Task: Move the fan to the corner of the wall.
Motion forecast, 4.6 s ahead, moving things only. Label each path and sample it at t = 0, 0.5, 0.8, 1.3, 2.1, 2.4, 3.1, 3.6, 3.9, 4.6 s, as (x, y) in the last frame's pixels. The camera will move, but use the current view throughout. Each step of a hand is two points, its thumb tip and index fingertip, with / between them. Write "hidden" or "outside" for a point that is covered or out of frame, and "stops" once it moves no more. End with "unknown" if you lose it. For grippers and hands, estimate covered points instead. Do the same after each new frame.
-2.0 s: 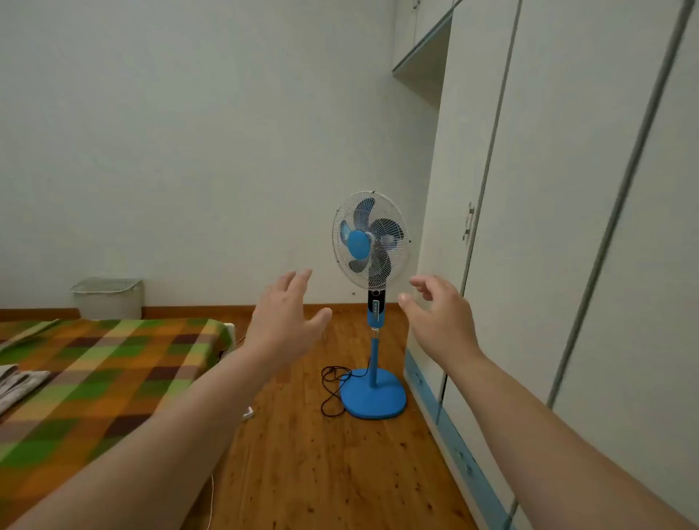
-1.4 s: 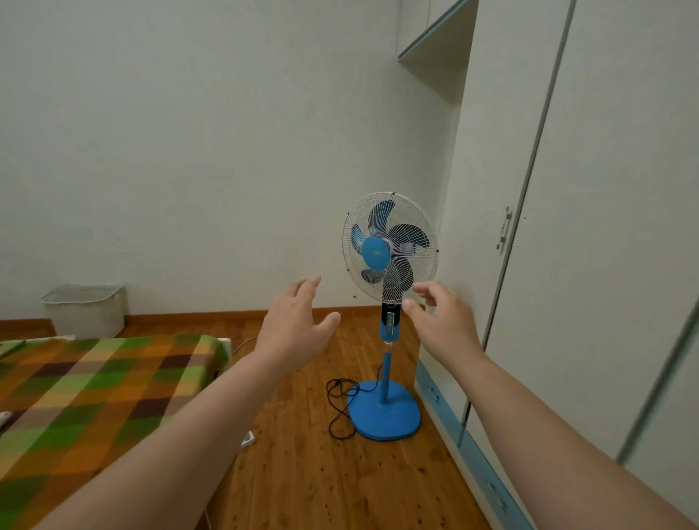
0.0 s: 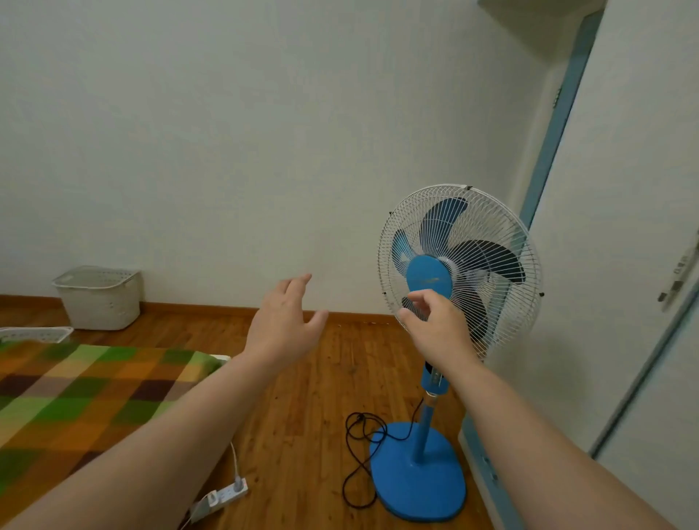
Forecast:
left hand: (325, 301)/(306, 264) (301, 239)/(291, 217) (301, 230)/(293, 212) (311, 214)/(305, 200) (328, 202)/(324, 193) (331, 193)/(330, 186) (372, 198)/(374, 194) (419, 198)/(423, 194) (450, 207)/(457, 203) (478, 234)/(491, 233)
right hand: (401, 304)/(407, 288) (349, 250)/(354, 241) (343, 239)/(348, 232) (342, 221)/(346, 216) (350, 212)/(354, 210) (354, 205)/(359, 204) (391, 201)/(399, 200) (439, 206)/(447, 206) (464, 217)/(474, 219) (473, 237)/(479, 240)

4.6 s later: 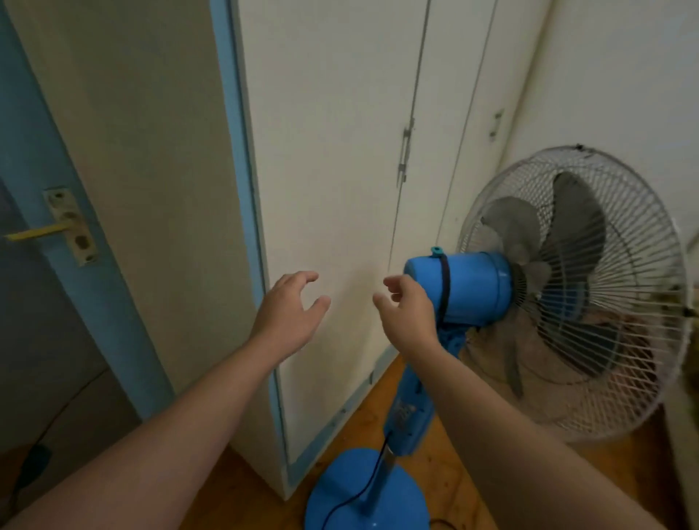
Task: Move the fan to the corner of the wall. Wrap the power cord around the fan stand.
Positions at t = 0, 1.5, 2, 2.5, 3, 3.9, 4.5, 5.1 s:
black fan power cord: (366, 486) (366, 486) (366, 486) outside outside outside (397, 489) (382, 484)
left hand: (325, 295)/(316, 273) (389, 525)/(387, 508) outside outside outside (387, 525)/outside (375, 496)/(380, 498) (366, 486)/(367, 489)
right hand: (377, 287)/(385, 275) (419, 528)/(421, 521) outside outside outside outside/(406, 517) (420, 499)/(420, 500) (398, 501)/(391, 501)

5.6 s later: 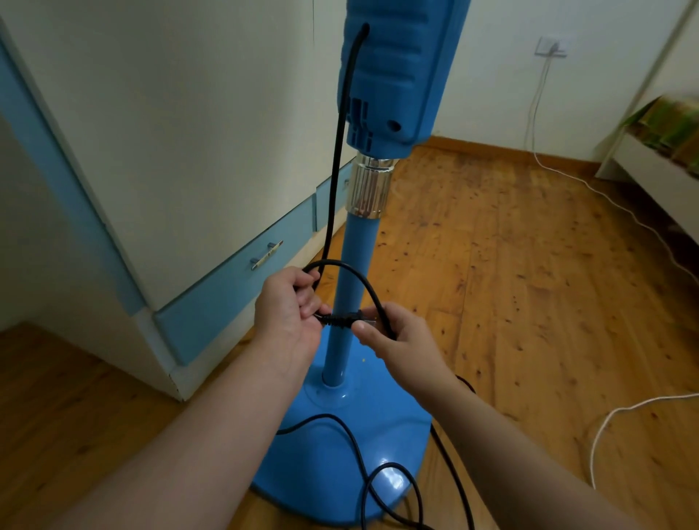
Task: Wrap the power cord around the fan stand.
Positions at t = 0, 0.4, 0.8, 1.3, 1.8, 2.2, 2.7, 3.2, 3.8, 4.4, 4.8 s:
black fan power cord: (349, 270) (353, 268) (360, 298) (371, 330) (355, 376) (367, 296) (361, 340) (400, 375) (427, 379) (457, 351) (470, 337)
left hand: (313, 282)/(316, 277) (317, 285)/(320, 282) (354, 315)/(356, 315) (397, 342)/(370, 348) (391, 298)/(381, 329) (354, 259)/(369, 283) (393, 298)/(358, 330) (418, 294)/(392, 334) (432, 300)/(409, 340) (441, 289)/(430, 341) (452, 281)/(440, 328)
right hand: (352, 320)/(354, 315) (354, 318)/(358, 313) (363, 332)/(371, 327) (361, 349)/(356, 324) (354, 334)/(368, 317) (365, 310)/(373, 316) (382, 324)/(384, 328) (401, 331)/(429, 354) (419, 338)/(457, 354) (441, 346)/(475, 373) (448, 333)/(503, 367)

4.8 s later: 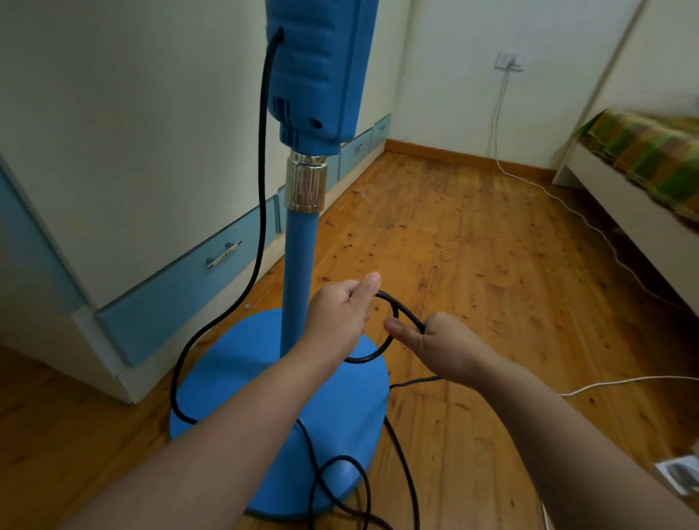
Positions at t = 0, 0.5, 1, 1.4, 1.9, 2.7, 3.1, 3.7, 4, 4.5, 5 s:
black fan power cord: (393, 322) (402, 269) (366, 250) (359, 261) (349, 261) (326, 289) (328, 308) (318, 291) (319, 282) (313, 294) (317, 307)
left hand: (377, 270)/(363, 313) (367, 225)/(364, 273) (323, 213)/(349, 247) (331, 234)/(356, 263) (334, 234)/(350, 271) (279, 209)/(296, 242) (315, 225)/(323, 259) (282, 200)/(288, 237) (269, 201)/(281, 235) (289, 200)/(299, 256) (318, 231)/(313, 254)
right hand: (378, 320)/(428, 351) (395, 260)/(435, 298) (378, 251)/(371, 268) (389, 251)/(374, 281) (367, 261)/(367, 285) (356, 247)/(338, 260) (349, 249)/(343, 272) (325, 274)/(324, 269) (327, 254)/(321, 248) (318, 265)/(318, 264) (312, 271)/(319, 231)

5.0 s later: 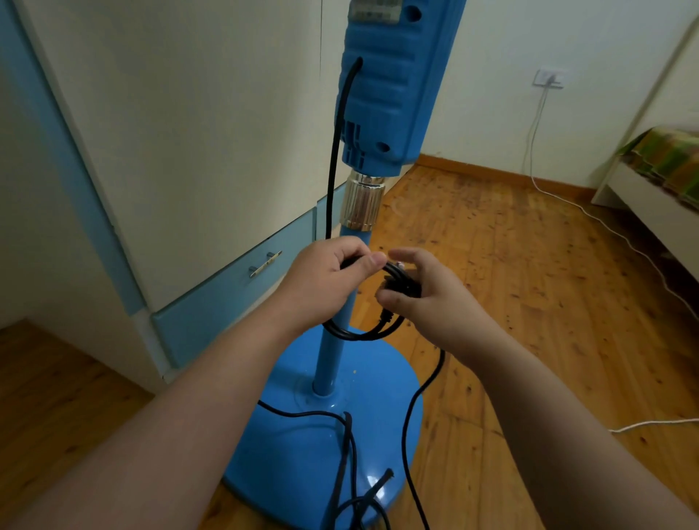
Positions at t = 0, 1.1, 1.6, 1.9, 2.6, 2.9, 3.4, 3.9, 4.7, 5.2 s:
black fan power cord: (377, 326) (374, 322) (366, 338) (375, 289) (347, 314) (343, 350) (343, 323) (353, 327) (354, 311) (366, 287)
left hand: (383, 251)/(375, 273) (371, 234)/(376, 266) (379, 263)/(366, 286) (364, 245)/(364, 271) (353, 234)/(374, 280) (370, 264)/(355, 305) (317, 247)/(320, 272) (355, 235)/(364, 277) (307, 247)/(312, 269) (305, 257)/(311, 270)
right hand: (373, 289)/(379, 250) (387, 267)/(393, 235) (366, 282)/(374, 263) (365, 300)/(372, 295) (373, 267)/(378, 293) (354, 289)/(356, 316) (363, 274)/(358, 298) (372, 269)/(374, 295) (362, 282)/(354, 297) (334, 296)/(343, 297)

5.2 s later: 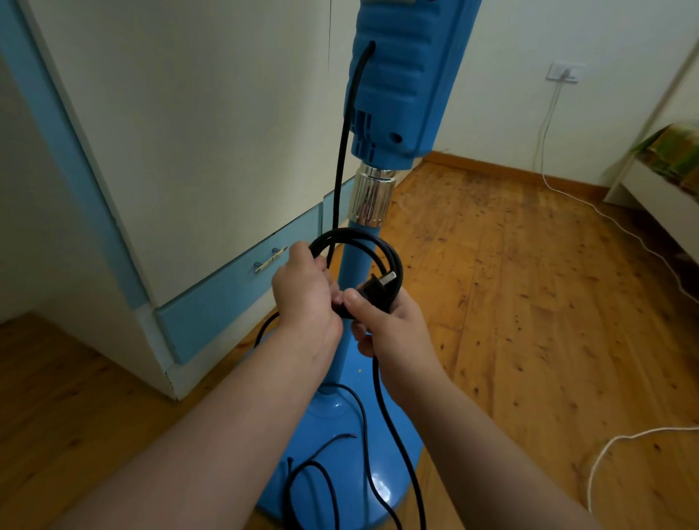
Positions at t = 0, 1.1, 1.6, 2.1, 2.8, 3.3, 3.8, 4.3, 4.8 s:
black fan power cord: (375, 286) (356, 344) (350, 326) (352, 370) (356, 316) (344, 348) (350, 308) (367, 311) (373, 333)
left hand: (311, 253)/(318, 267) (340, 236)/(329, 281) (320, 243)/(328, 261) (401, 270)/(360, 313) (332, 214)/(338, 256) (382, 242)/(360, 280) (313, 210)/(308, 248) (340, 216)/(348, 263) (359, 228)/(353, 281)
right hand: (342, 295)/(350, 296) (345, 328)/(358, 322) (359, 274)/(371, 296) (359, 308)/(354, 331) (380, 255)/(364, 267) (357, 273)/(348, 292) (361, 293)/(359, 288) (379, 258)/(372, 268) (354, 286)/(353, 279)

